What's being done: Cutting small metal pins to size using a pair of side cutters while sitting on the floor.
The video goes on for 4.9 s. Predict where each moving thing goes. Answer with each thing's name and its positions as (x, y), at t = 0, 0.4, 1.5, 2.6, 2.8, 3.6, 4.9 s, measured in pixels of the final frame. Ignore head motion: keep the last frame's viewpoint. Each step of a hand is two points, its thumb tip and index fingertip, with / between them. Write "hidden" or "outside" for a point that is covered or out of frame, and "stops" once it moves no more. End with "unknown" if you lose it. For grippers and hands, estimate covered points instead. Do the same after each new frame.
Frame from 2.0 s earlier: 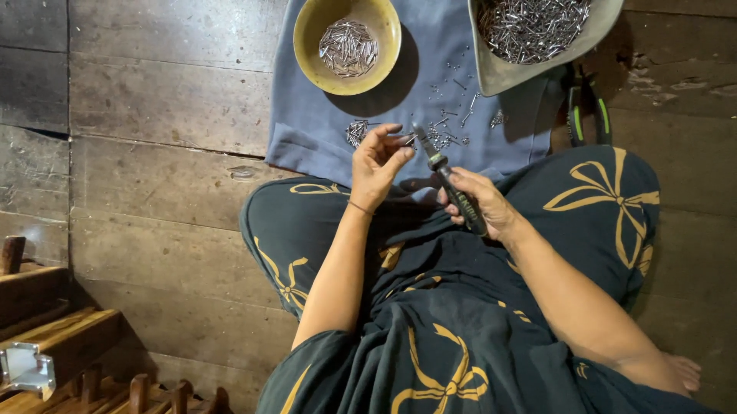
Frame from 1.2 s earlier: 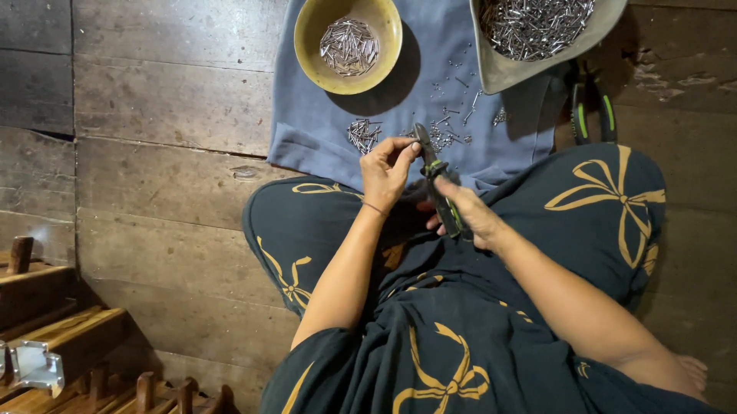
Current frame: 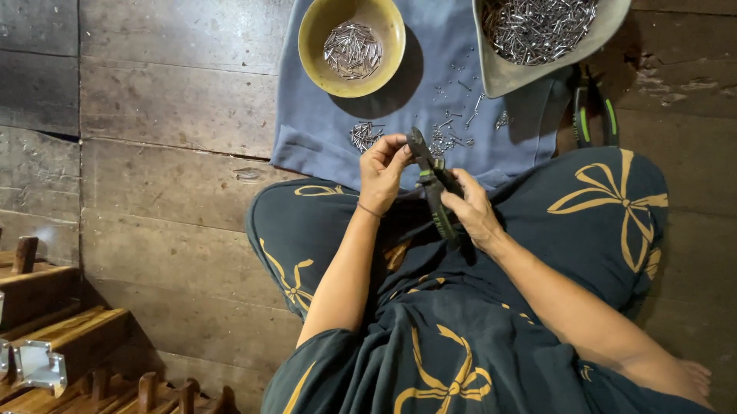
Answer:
black and green side cutters: (433, 179) (434, 178) (439, 182) (436, 175) (433, 175) (438, 176) (649, 121)
small bunch of metal pins: (409, 143) (411, 139) (420, 142) (415, 138) (415, 140) (416, 138) (353, 64)
left hand: (410, 144)/(411, 138) (411, 143)/(410, 138) (425, 144)/(425, 145) (416, 143)/(415, 136) (414, 144)/(411, 138) (415, 139)/(418, 140) (357, 67)/(356, 64)
right hand: (440, 193)/(436, 175) (447, 177)/(432, 185) (426, 206)/(433, 212) (448, 174)/(435, 188) (454, 167)/(419, 183) (424, 197)/(429, 207) (564, 130)/(615, 87)

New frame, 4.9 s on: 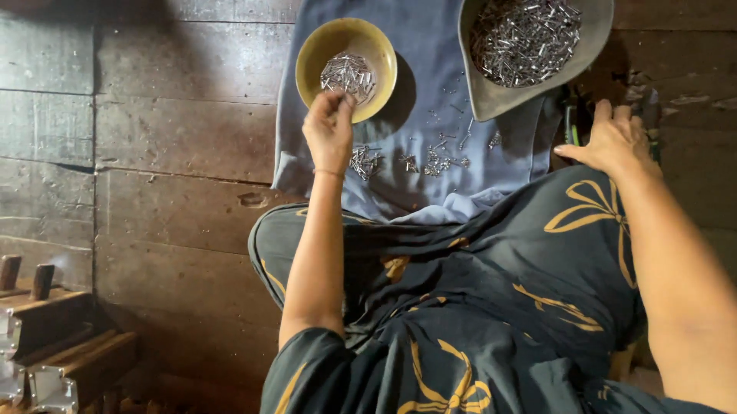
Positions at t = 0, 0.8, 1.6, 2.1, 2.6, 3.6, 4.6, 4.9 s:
black and green side cutters: (582, 117) (575, 152) (449, 183) (426, 199) (426, 194) (423, 195) (429, 201) (430, 197)
small bunch of metal pins: hidden hidden (369, 160) (392, 157) (407, 158) (411, 158) stops
left hand: (349, 99)/(348, 96) (360, 164)/(365, 161) (374, 163)/(366, 145) (390, 158)/(390, 153) (409, 161)/(409, 154) (411, 160)/(407, 158) (416, 162)/(418, 164) (415, 158)/(418, 160)
right hand: (555, 149)/(603, 106) (564, 198)/(595, 146) (460, 199)/(441, 184) (442, 213)/(436, 195) (448, 188)/(430, 200) (436, 199)/(408, 207) (421, 224)/(421, 227) (418, 218)/(423, 224)

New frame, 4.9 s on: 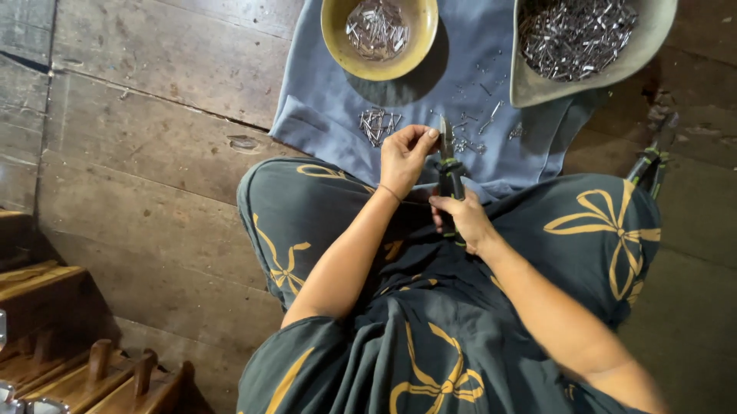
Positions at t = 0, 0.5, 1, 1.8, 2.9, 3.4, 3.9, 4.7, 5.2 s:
black and green side cutters: (450, 175) (450, 173) (448, 169) (450, 172) (484, 151) (476, 154) (464, 160) (448, 164) (450, 166)
small bunch of metal pins: hidden hidden hidden hidden hidden hidden (405, 122) (425, 126) (427, 128)
left hand: (438, 131)/(439, 134) (434, 133)/(434, 130) (435, 132)/(432, 125) (441, 135)/(439, 134) (373, 103)/(375, 95) (376, 129)/(371, 128) (409, 127)/(401, 118) (426, 128)/(414, 120) (435, 132)/(430, 124)
right hand: (430, 195)/(432, 202) (464, 189)/(454, 163) (457, 172)/(436, 176) (428, 185)/(430, 204) (458, 176)/(461, 172) (453, 179)/(457, 174) (470, 164)/(452, 165) (468, 163)/(439, 173) (457, 173)/(442, 186)

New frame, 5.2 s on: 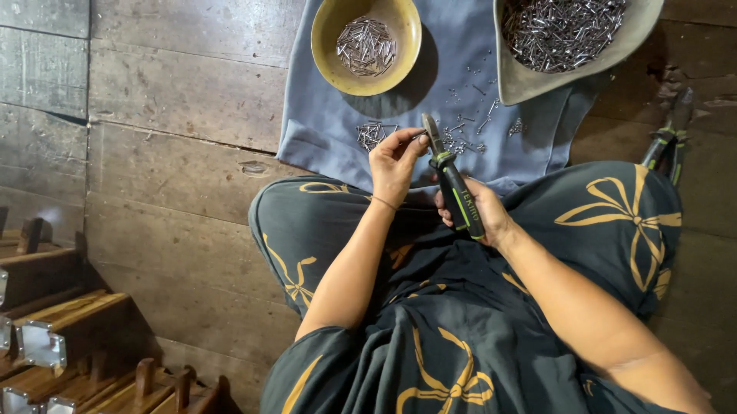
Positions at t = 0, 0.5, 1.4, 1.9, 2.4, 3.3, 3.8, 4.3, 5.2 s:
small bunch of metal pins: (420, 135) (423, 133) (428, 134) (436, 139) (431, 143) (426, 136) stops
left hand: (428, 138)/(423, 131) (424, 134)/(422, 130) (426, 135)/(424, 136) (434, 139)/(433, 140) (431, 145)/(431, 147) (425, 133)/(425, 131) (423, 132)/(423, 135) (432, 138)/(427, 137) (433, 133)/(435, 134)
right hand: (453, 176)/(440, 190) (455, 176)/(440, 195) (455, 171)/(424, 181) (430, 192)/(430, 208) (427, 211)/(427, 211) (452, 182)/(439, 192) (460, 167)/(423, 187) (447, 173)/(429, 199) (432, 188)/(437, 204)

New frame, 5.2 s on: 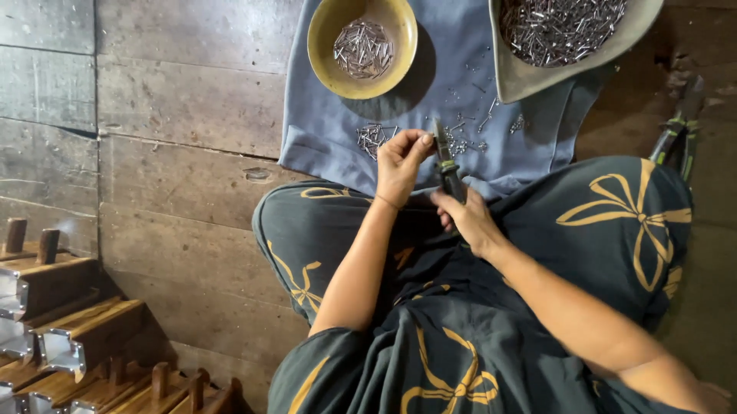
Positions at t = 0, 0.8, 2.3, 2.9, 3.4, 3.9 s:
left hand: (432, 135)/(434, 135) (425, 145)/(423, 140) (423, 141)/(419, 137) (430, 143)/(422, 140) (432, 141)/(431, 142) (429, 138)/(431, 140)
right hand: (432, 190)/(438, 205) (452, 185)/(455, 168) (461, 176)/(445, 170) (451, 177)/(429, 184) (427, 192)/(430, 216) (449, 184)/(446, 186)

